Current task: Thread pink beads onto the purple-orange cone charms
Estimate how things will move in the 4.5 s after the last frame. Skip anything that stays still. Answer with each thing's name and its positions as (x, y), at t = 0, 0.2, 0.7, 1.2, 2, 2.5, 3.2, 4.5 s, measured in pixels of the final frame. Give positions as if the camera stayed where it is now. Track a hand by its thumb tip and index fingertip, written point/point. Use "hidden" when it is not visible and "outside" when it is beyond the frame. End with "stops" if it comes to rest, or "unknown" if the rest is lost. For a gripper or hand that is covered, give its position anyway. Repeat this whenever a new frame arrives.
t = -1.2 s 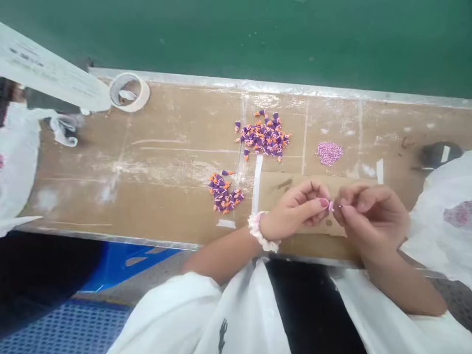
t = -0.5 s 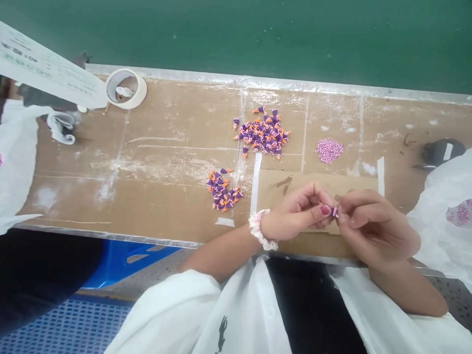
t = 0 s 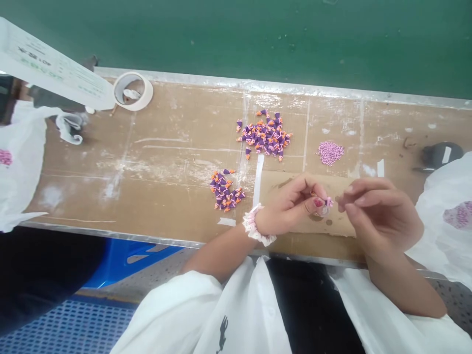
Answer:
purple-orange cone charm: (327, 203) (320, 193) (310, 188) (293, 167) hidden hidden hidden hidden
left hand: (324, 205)/(321, 204) (321, 201)/(322, 195) (308, 183)/(312, 176) (294, 166)/(294, 158) (287, 166)/(285, 146) (290, 168)/(289, 149) (291, 171)/(293, 154) (299, 185)/(304, 177)
right hand: (345, 207)/(358, 207) (350, 195)/(364, 195) (348, 191)/(357, 194) (348, 192)/(360, 194) (389, 160)/(382, 160) (412, 162)/(397, 156) (422, 153)/(384, 172) (386, 225)/(390, 234)

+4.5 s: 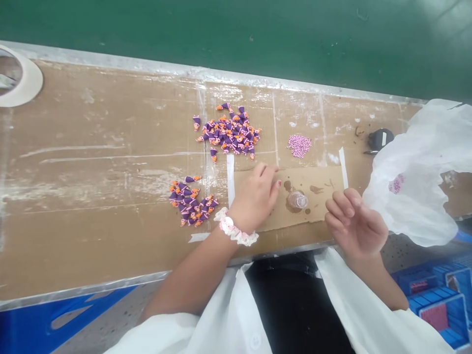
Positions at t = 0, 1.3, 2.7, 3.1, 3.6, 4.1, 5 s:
purple-orange cone charm: hidden hidden (295, 161) (288, 166) (297, 170) (309, 174) (309, 177)
left hand: (276, 182)/(279, 173) (244, 191)/(245, 179) (300, 169)/(286, 167) (289, 172)/(288, 175) (299, 180)/(303, 180) (314, 185)/(309, 187) (313, 184)/(311, 189)
right hand: (356, 204)/(359, 211) (364, 149)/(355, 155) (303, 162)/(299, 168) (304, 162)/(301, 168) (318, 161)/(318, 167) (314, 183)/(312, 185) (310, 187)/(311, 190)

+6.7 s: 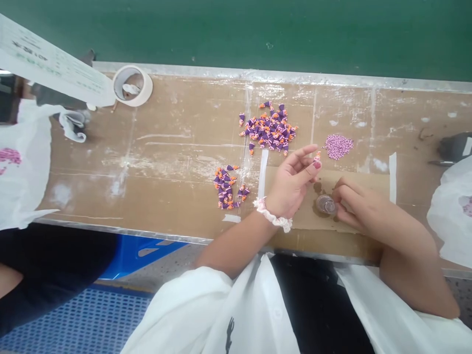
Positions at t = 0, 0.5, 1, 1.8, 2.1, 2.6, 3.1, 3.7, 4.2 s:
purple-orange cone charm: (318, 158) (330, 174) (339, 186) (336, 187) (308, 156) hidden hidden (286, 160) (286, 160)
small pink bead: hidden (353, 196) (348, 192) (344, 192) hidden hidden hidden hidden hidden
left hand: (325, 164)/(317, 149) (340, 176)/(330, 169) (350, 186)/(341, 182) (352, 188)/(337, 185) (315, 153)/(308, 152) (304, 149)/(308, 143) (334, 172)/(344, 171) (437, 225)/(432, 226) (438, 224)/(430, 234)
right hand: (334, 205)/(343, 211) (353, 193)/(363, 200) (349, 191)/(352, 199) (343, 194)/(344, 199) (443, 188)/(398, 173) outside/(412, 151) (430, 183)/(426, 187) (452, 232)/(456, 216) (440, 238)/(453, 221)

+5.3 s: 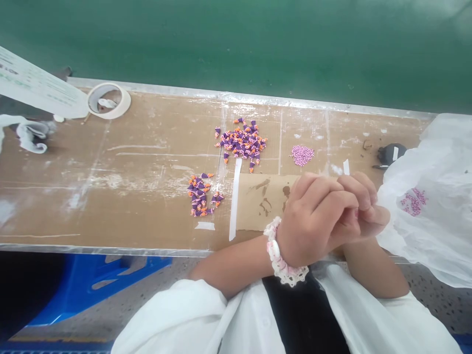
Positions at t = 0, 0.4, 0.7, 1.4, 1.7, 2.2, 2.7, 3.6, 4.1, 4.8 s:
left hand: (355, 204)/(359, 218) (362, 208)/(356, 212) (364, 209)/(356, 209) (342, 209)/(342, 219) (358, 206)/(348, 213) (354, 212)/(340, 217) (348, 210)/(338, 217) (364, 209)/(342, 214) (356, 204)/(342, 211) (362, 212)/(337, 213)
right hand: (363, 209)/(357, 203) (370, 212)/(375, 204) (367, 212)/(375, 205) (356, 216)/(368, 210) (368, 210)/(374, 204) (360, 217)/(373, 209) (359, 218)/(368, 209) (360, 213)/(371, 209) (355, 207)/(368, 207) (352, 214)/(367, 215)

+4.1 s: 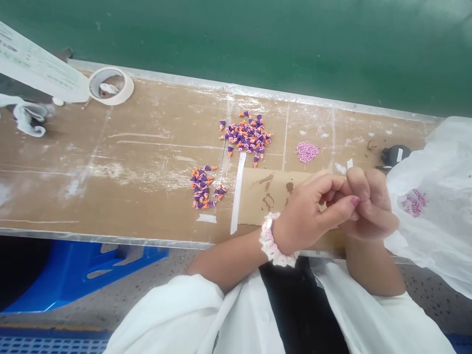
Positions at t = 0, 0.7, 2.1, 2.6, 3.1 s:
left hand: (364, 200)/(348, 207) (371, 208)/(343, 209) (372, 212)/(344, 213) (243, 181)/(247, 207) (209, 174)/(211, 173)

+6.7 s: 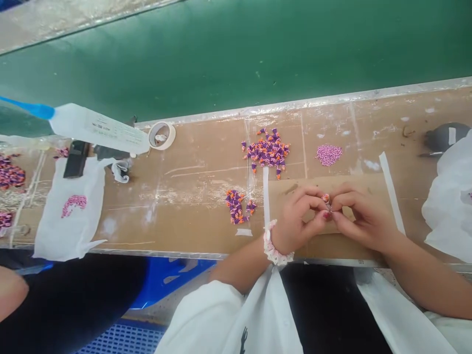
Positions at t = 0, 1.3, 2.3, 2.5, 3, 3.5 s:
purple-orange cone charm: (327, 201) (307, 181) (322, 198) stops
left hand: (330, 215)/(326, 215) (314, 186)/(308, 176) (328, 201)/(328, 195) (327, 200)/(327, 195) (328, 202)/(324, 198) (328, 202)/(324, 198)
right hand: (332, 211)/(336, 218) (337, 204)/(346, 212) (339, 202)/(338, 211) (338, 203)/(337, 211) (336, 204)/(335, 212) (335, 205)/(333, 211)

